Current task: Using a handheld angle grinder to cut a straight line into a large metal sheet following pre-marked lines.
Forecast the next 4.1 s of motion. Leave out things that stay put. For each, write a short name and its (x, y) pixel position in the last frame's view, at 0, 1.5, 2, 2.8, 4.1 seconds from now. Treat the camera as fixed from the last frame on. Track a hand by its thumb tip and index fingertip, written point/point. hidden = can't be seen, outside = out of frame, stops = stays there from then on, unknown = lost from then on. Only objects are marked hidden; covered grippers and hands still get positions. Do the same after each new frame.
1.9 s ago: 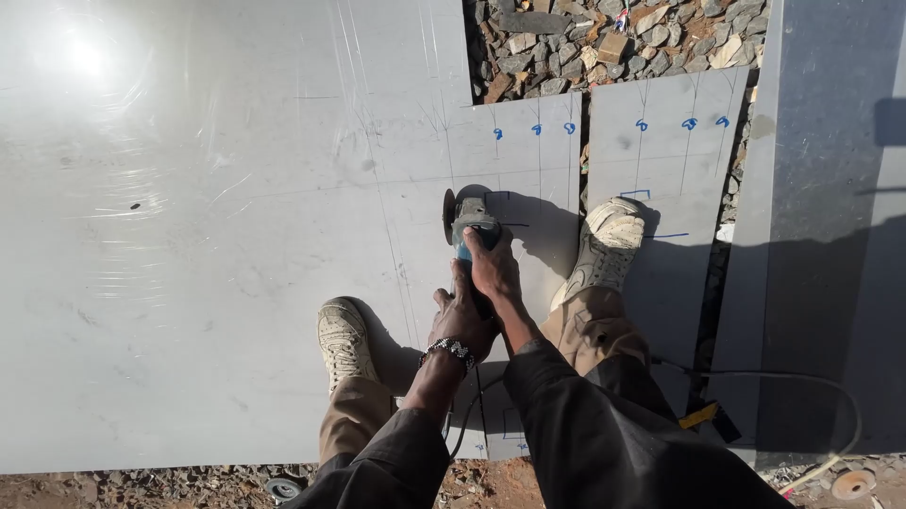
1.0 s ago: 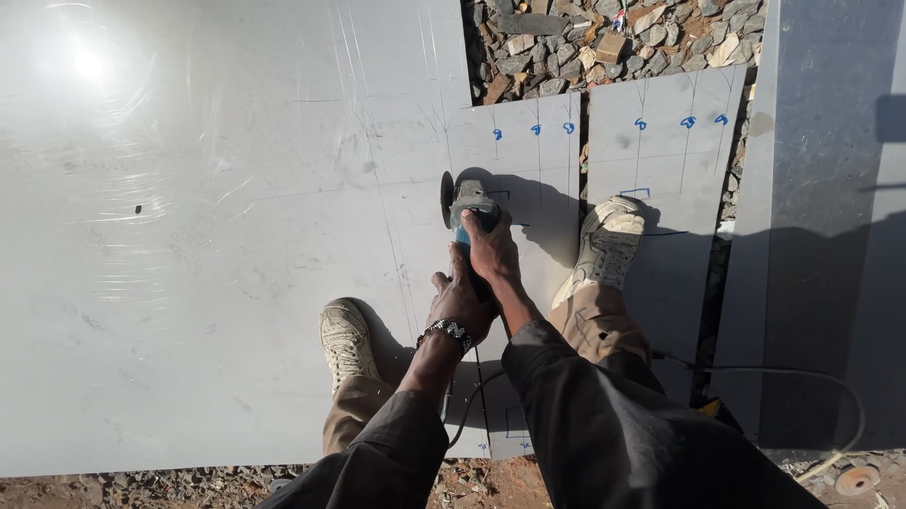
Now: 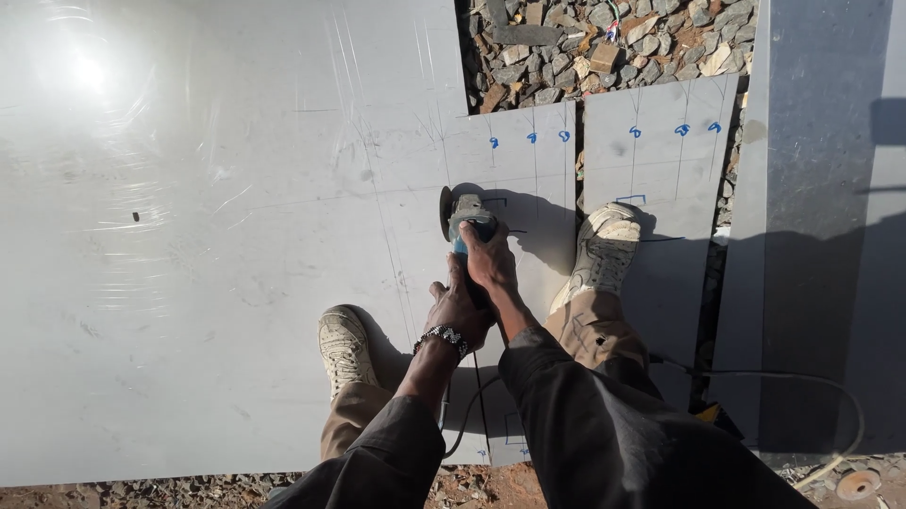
blue and grey angle grinder: (469, 226) (465, 208) (467, 207) (462, 186) (465, 193)
left hand: (490, 322)/(448, 259) (492, 305)/(445, 240) (492, 304)/(447, 239) (490, 285)/(440, 216) (491, 287)/(446, 223)
right hand: (464, 222)/(496, 225) (459, 204)/(493, 207) (459, 204)/(493, 209) (456, 182)/(492, 186) (457, 190)/(493, 195)

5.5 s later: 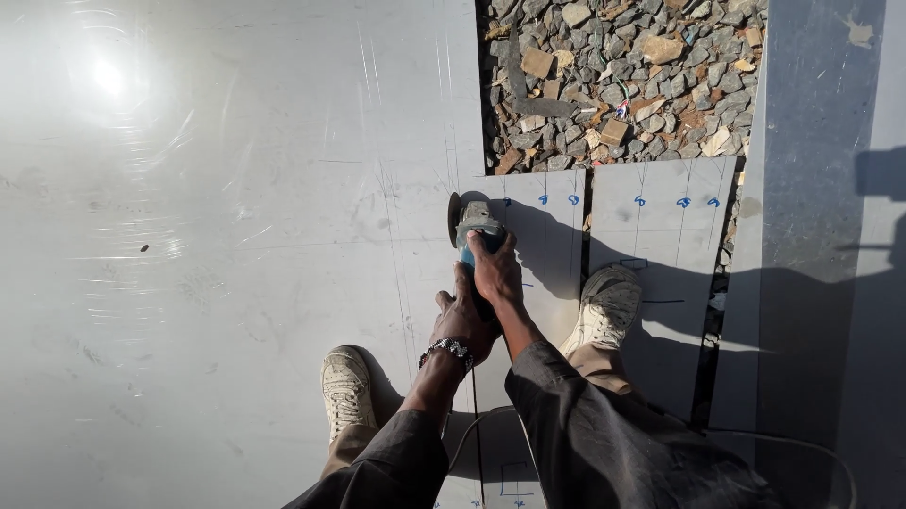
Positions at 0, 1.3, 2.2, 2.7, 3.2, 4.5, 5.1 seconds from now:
blue and grey angle grinder: (477, 233) (480, 223) (480, 197) (481, 207) (482, 204) (489, 206) (474, 162)
left hand: (501, 331)/(456, 265) (497, 317)/(457, 255) (503, 299)/(458, 229) (500, 300)/(459, 235) (503, 298)/(461, 232) (530, 282)/(465, 235) (503, 244)/(444, 188)
right hand: (472, 232)/(506, 234) (474, 221)/(508, 226) (475, 198)/(507, 201) (474, 204)/(505, 209) (478, 204)/(506, 210) (481, 205)/(513, 219) (467, 161)/(500, 177)

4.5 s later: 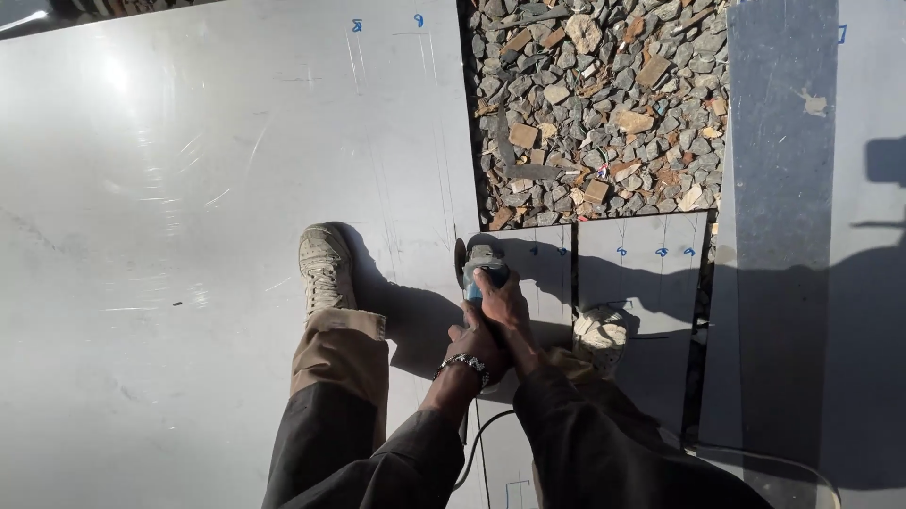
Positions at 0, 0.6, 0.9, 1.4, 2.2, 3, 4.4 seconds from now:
blue and grey angle grinder: (483, 274) (468, 240) (469, 240) (473, 254) (477, 250) (477, 244) (472, 227)
left hand: (518, 352)/(461, 305) (493, 322)/(442, 269) (493, 320)/(443, 270) (505, 335)/(452, 281) (510, 323)/(456, 277) (499, 316)/(451, 273) (490, 303)/(449, 257)
right hand: (476, 270)/(506, 276) (462, 236)/(493, 242) (463, 234)/(494, 240) (470, 249)/(499, 254) (472, 245)/(499, 254) (470, 240)/(499, 248) (465, 225)/(495, 229)

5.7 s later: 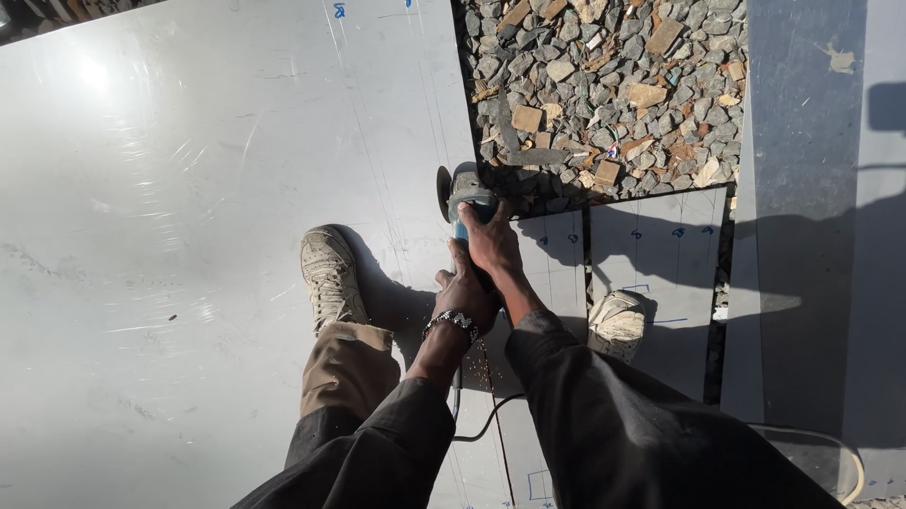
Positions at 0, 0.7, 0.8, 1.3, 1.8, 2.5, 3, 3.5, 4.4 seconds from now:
blue and grey angle grinder: (469, 205) (461, 185) (461, 180) (474, 225) (469, 208) (461, 192) (444, 166) (449, 158) (461, 158)
left hand: (496, 293)/(446, 242) (488, 274)/(439, 222) (492, 274)/(439, 217) (503, 300)/(451, 255) (489, 290)/(446, 242) (486, 276)/(440, 226) (465, 250)/(419, 200) (472, 229)/(421, 191) (484, 231)/(437, 188)
right hand: (462, 205)/(497, 205) (455, 185)/(493, 185) (454, 180)/(493, 179) (467, 221)/(500, 223) (461, 204)/(495, 208) (453, 188)/(489, 193) (438, 167)/(479, 173) (440, 158)/(484, 169) (452, 157)/(489, 167)

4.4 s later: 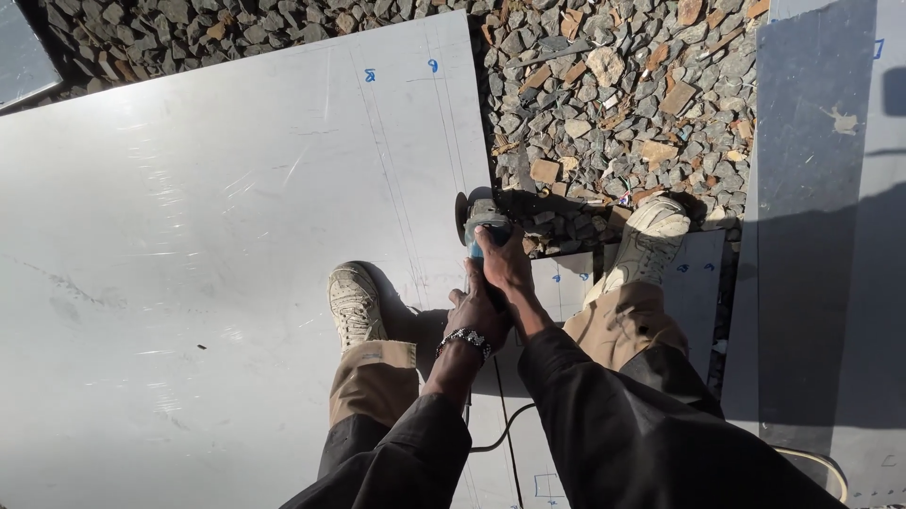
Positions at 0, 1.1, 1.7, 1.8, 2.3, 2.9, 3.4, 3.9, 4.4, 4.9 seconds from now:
blue and grey angle grinder: (486, 230) (484, 227) (481, 212) (480, 213) (481, 213) (479, 204) (484, 214) (479, 201) (472, 181) (475, 194)
left hand: (508, 308)/(465, 262) (511, 310)/(467, 260) (507, 303)/(462, 247) (508, 304)/(463, 247) (502, 300)/(461, 249) (503, 296)/(460, 241) (508, 300)/(464, 246) (498, 289)/(460, 238) (493, 272)/(452, 219) (498, 282)/(457, 229)
right hand: (477, 226)/(509, 228) (477, 224)/(508, 225) (475, 213)/(507, 211) (475, 214)/(507, 212) (478, 215)/(509, 213) (472, 204)/(506, 202) (480, 214)/(512, 212) (472, 203)/(507, 201) (468, 184)/(504, 180) (467, 196)/(504, 194)

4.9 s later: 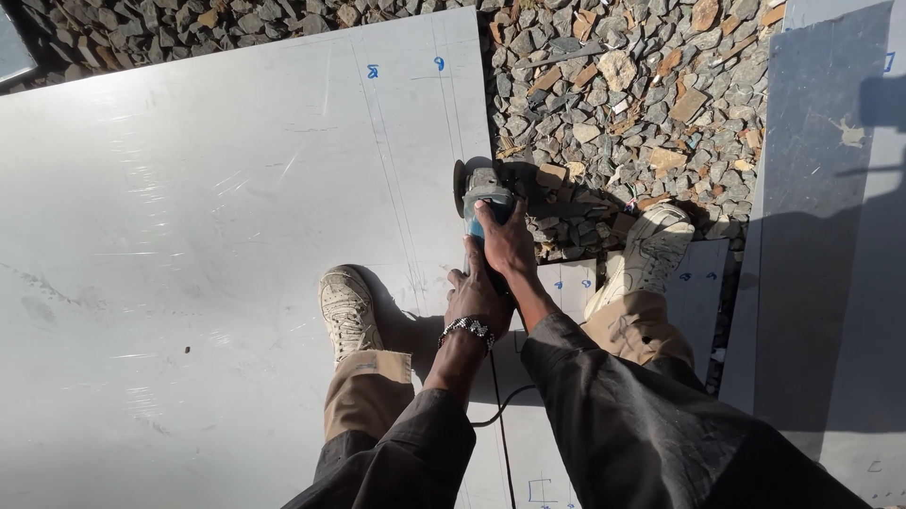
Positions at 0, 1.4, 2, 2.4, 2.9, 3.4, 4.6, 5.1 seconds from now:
blue and grey angle grinder: (486, 202) (485, 182) (484, 170) (484, 168) (486, 178) (485, 158) (481, 147) (481, 143)
left hand: (510, 296)/(466, 238) (515, 279)/(462, 219) (514, 269)/(462, 207) (516, 267)/(462, 207) (514, 275)/(465, 212) (513, 261)/(462, 197) (513, 247)/(462, 185) (511, 243)/(462, 181)
right hand: (477, 204)/(513, 201) (477, 184)/(516, 182) (474, 172)/(513, 173) (475, 172)/(514, 172) (478, 178)/(515, 179) (475, 161)/(513, 162) (472, 152)/(511, 152) (468, 145)/(511, 147)

